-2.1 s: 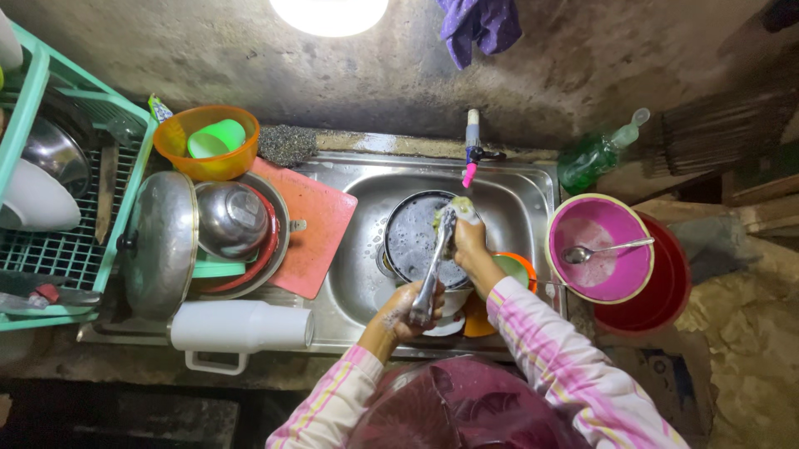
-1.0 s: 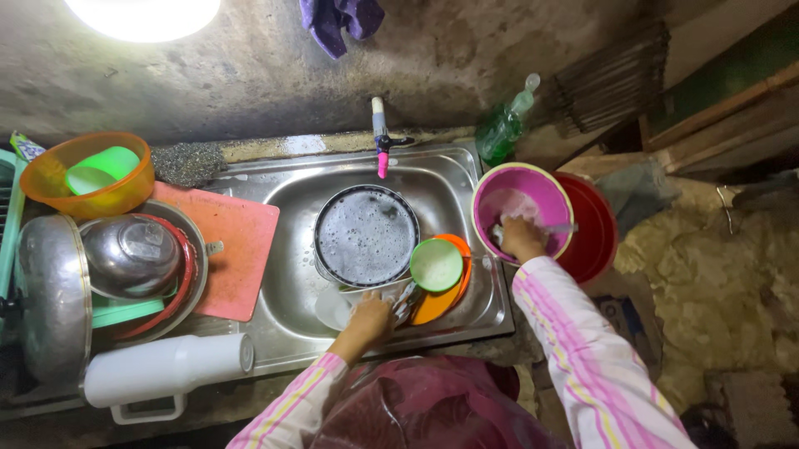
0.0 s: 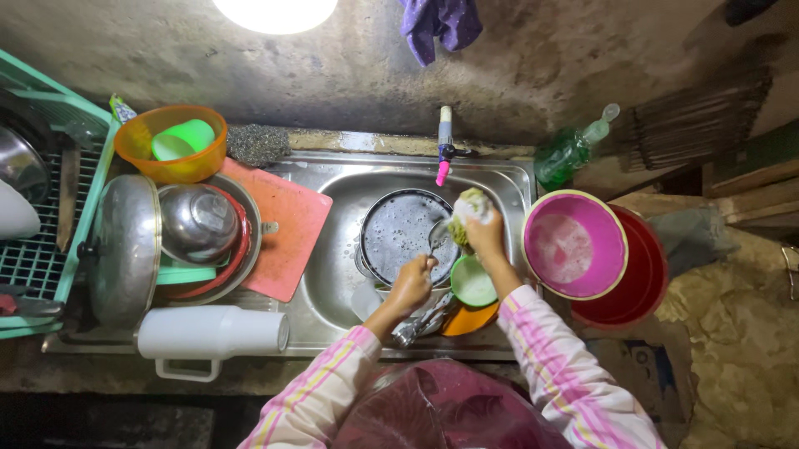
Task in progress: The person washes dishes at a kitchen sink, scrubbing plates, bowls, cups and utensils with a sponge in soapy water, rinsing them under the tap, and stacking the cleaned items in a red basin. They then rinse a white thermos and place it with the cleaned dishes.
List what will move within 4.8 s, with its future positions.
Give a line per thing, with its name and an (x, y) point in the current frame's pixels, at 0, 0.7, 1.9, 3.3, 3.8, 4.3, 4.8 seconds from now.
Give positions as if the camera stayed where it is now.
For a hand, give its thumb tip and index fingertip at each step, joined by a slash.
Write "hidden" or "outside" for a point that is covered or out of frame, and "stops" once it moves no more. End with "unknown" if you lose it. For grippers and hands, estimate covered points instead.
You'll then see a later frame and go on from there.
yellow-green scrubbing sponge: (467, 212) (513, 231) (532, 211) stops
metal spoon: (436, 242) (479, 253) hidden hidden hidden hidden hidden
left hand: (432, 264)/(438, 262) (464, 263)/(467, 274) (385, 223)/(384, 221) (475, 232)/(475, 223) (387, 256)/(368, 250) (360, 255)/(341, 251) (377, 252)/(361, 246)
right hand: (463, 207)/(467, 203) (501, 226)/(497, 220) (413, 218)/(407, 202) (543, 223)/(540, 215) (444, 215)/(448, 202) (426, 216)/(445, 189) (433, 200)/(437, 203)

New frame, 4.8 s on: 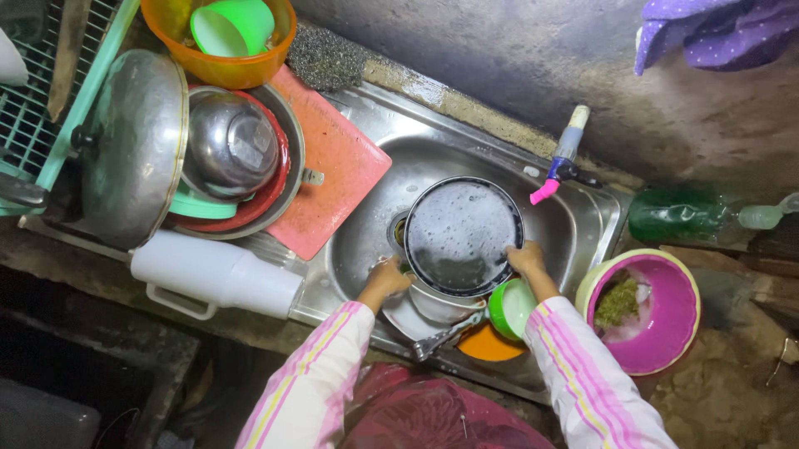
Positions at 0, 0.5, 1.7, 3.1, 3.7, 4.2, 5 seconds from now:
pink bowl with pale yellow outer rim: (640, 312) (640, 312) (640, 312) (641, 292) (328, 156) (354, 135) (371, 125)
black-rimmed cooking pot: (463, 237) (448, 221) (424, 211) (429, 221) stops
black tap handle: (583, 177) (583, 177) (583, 177) (583, 177) (583, 177) (575, 200) (582, 199)
left hand: (415, 274)/(398, 255) (412, 273)/(400, 248) (438, 302)/(425, 286) (557, 372)/(539, 321) (332, 228)/(288, 196) (367, 203)/(364, 194) (556, 170)/(568, 182)
right hand: (503, 241)/(505, 244) (495, 211)/(500, 212) (533, 227)/(533, 225) (689, 377)/(700, 369) (438, 354)/(443, 334) (578, 252)/(617, 227) (559, 198)/(553, 193)

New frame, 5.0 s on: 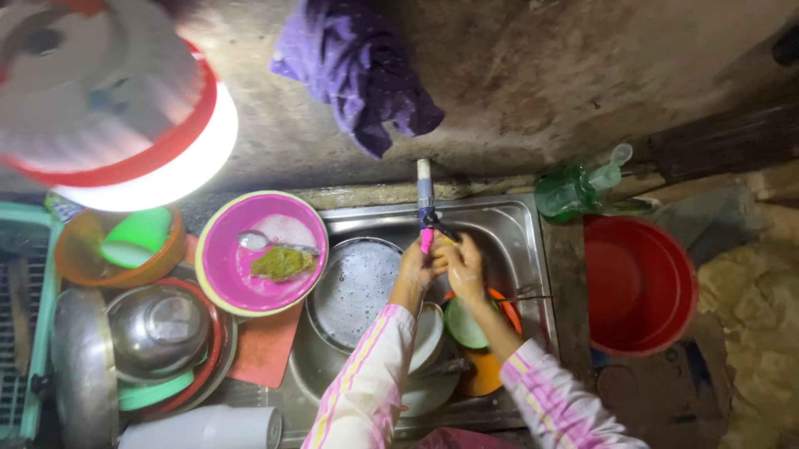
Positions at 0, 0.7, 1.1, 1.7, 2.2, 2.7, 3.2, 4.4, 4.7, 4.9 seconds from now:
green dish soap bottle: (573, 192) (573, 192) (573, 192) (579, 201) (525, 275) (275, 364) (241, 409) (256, 382) stops
small orange scrub pad: hidden hidden hidden (632, 164) (554, 257) (245, 381) (370, 338) (533, 192) (524, 195) (507, 212)
left hand: (432, 218)/(445, 224) (414, 218)/(430, 214) (427, 239)/(435, 236) (427, 251)/(428, 250) (514, 383)/(455, 330) (254, 417)/(217, 403) (236, 447)/outside (424, 233)/(432, 236) (425, 242)/(436, 240) (416, 243)/(428, 237)
right hand: (440, 243)/(436, 240) (411, 255)/(409, 257) (417, 248)/(418, 251) (617, 156)/(633, 156) (548, 257)/(539, 258) (237, 377)/(238, 379) (360, 325)/(356, 317) (528, 193)/(515, 185) (513, 197)/(523, 179) (452, 230)/(448, 222)

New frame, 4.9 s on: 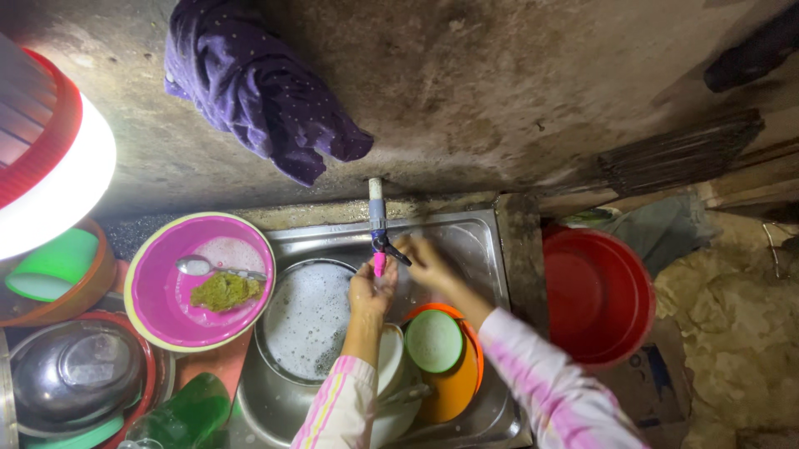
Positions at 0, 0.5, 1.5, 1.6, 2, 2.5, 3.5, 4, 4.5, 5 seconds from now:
small orange scrub pad: (459, 222) (404, 274) (394, 267) (393, 266) (502, 208) (491, 215) (467, 229) (390, 267) (472, 239) hidden
left hand: (365, 256)/(377, 249) (382, 251)/(389, 249) (357, 255)/(367, 248) (369, 259)/(378, 253) (379, 260)/(387, 252) (359, 254)/(362, 246) (359, 271)/(377, 261) (331, 279)/(361, 272) (455, 257)/(457, 248) (401, 262)/(417, 242)
right hand: (402, 241)/(398, 233) (403, 240)/(401, 248) (366, 256)/(358, 252) (396, 253)/(392, 250) (494, 207)/(490, 199) (411, 276)/(412, 272) (456, 233)/(450, 226) (395, 244)/(384, 246) (462, 241)/(456, 229) (414, 273)/(409, 252)

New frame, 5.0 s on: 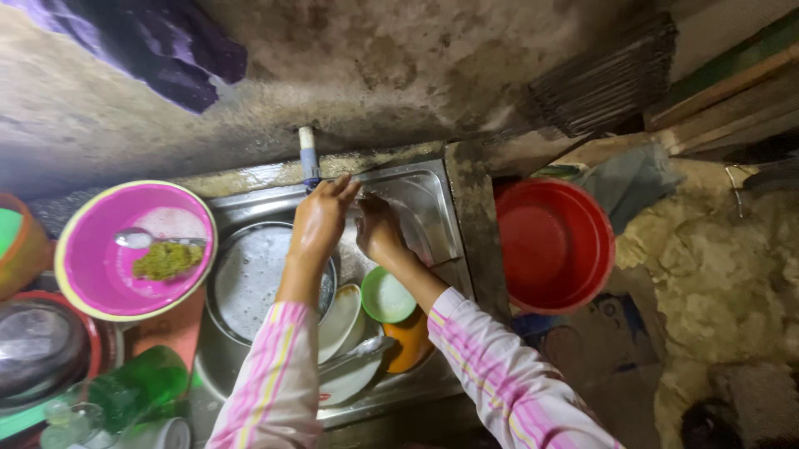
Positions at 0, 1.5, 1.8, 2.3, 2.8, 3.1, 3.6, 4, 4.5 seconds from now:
red plastic basin: (549, 246) (557, 252) (564, 250) (543, 231) (498, 220) stops
small green plastic cup: (388, 294) (388, 294) (388, 294) (388, 294) (388, 294) (388, 294) (382, 269) (331, 232) (343, 232)
thin metal utensil: (443, 262) (443, 262) (426, 275) (392, 300) (338, 339) (332, 345) hidden hidden hidden
left hand: (340, 202)/(354, 180) (456, 326)/(444, 287) (463, 296)/(456, 259) (398, 324)/(406, 318) (325, 378)/(330, 371) (323, 375)/(329, 371) (328, 314)/(320, 304) (313, 254)/(297, 232) (316, 248)/(307, 227)
right hand: (355, 213)/(350, 193) (561, 287)/(573, 279) (562, 302)/(565, 281) (578, 300)/(584, 290) (542, 283)/(520, 284) (456, 325)/(466, 319) (371, 300)/(371, 294) (312, 221)/(311, 196) (333, 210)/(335, 200)

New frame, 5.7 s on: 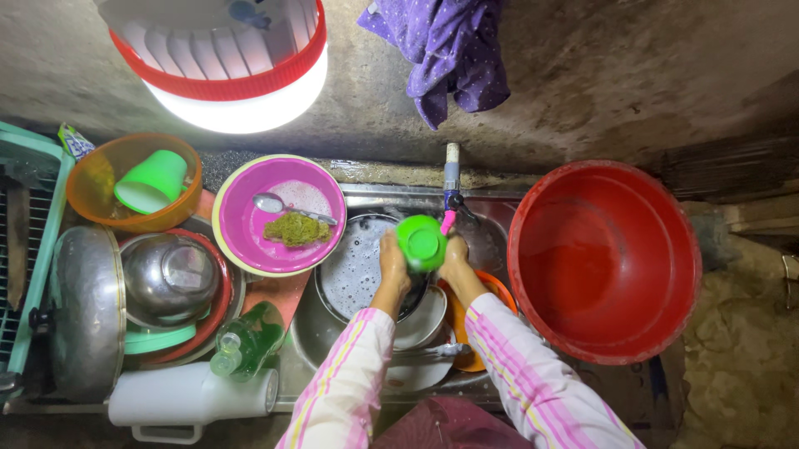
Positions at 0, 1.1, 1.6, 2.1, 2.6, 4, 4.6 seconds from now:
small green plastic cup: (421, 242) (449, 229) (436, 235) (565, 247) (559, 261) (574, 265) (574, 265)
white bowl with yellow patterned rim: (419, 317) (419, 317) (419, 317) (417, 315) (421, 272) (427, 263) (447, 246)
left hand: (391, 225)/(399, 223) (431, 239)/(434, 220) (425, 247)/(424, 242) (442, 325)/(431, 328) (394, 253)/(402, 256) (402, 262)/(402, 250) (401, 234)/(414, 230)
right hand: (449, 218)/(433, 219) (443, 267)/(447, 268) (446, 240)/(442, 238) (606, 229)/(590, 225) (576, 254)/(590, 261) (425, 297)/(425, 272) (411, 246)/(424, 216)

